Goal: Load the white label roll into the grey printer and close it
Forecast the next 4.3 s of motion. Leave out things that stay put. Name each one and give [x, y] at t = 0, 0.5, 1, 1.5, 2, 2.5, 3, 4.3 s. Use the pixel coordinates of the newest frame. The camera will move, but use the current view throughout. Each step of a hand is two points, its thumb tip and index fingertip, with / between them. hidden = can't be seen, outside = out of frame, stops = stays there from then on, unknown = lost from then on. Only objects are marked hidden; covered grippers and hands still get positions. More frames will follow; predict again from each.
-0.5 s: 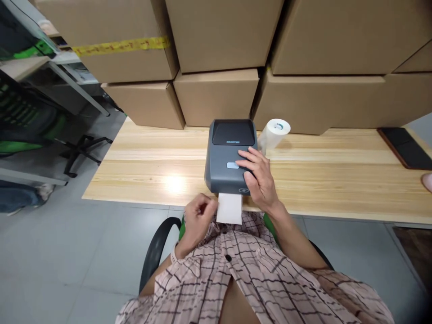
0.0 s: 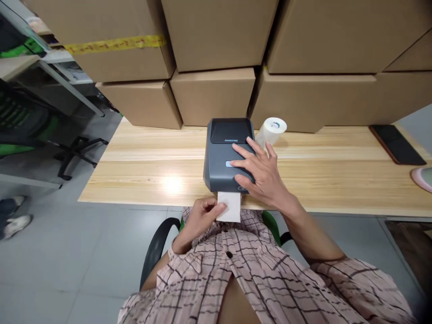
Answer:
grey label printer with hinged lid: [229, 155] [230, 147] [230, 126] stops
small narrow label roll: [229, 159] [229, 159] [229, 159] [225, 157] [301, 158] [297, 151] stops
large white label roll: [271, 131] [271, 131] [271, 131] [271, 131] [271, 131] [271, 131] [278, 130] [229, 149]
left hand: [224, 204]/[221, 217] [205, 147]/[201, 137] [222, 152]/[214, 131] [214, 156]/[209, 130] [215, 154]/[213, 130] [216, 154]/[214, 129] [212, 154]/[213, 131] [213, 152]/[211, 131]
right hand: [235, 178]/[229, 168] [259, 143]/[290, 89] [242, 114]/[232, 113] [224, 153]/[218, 155] [298, 165]/[289, 162] [295, 152]/[291, 133] [278, 126]/[267, 117] [225, 204]/[216, 178]

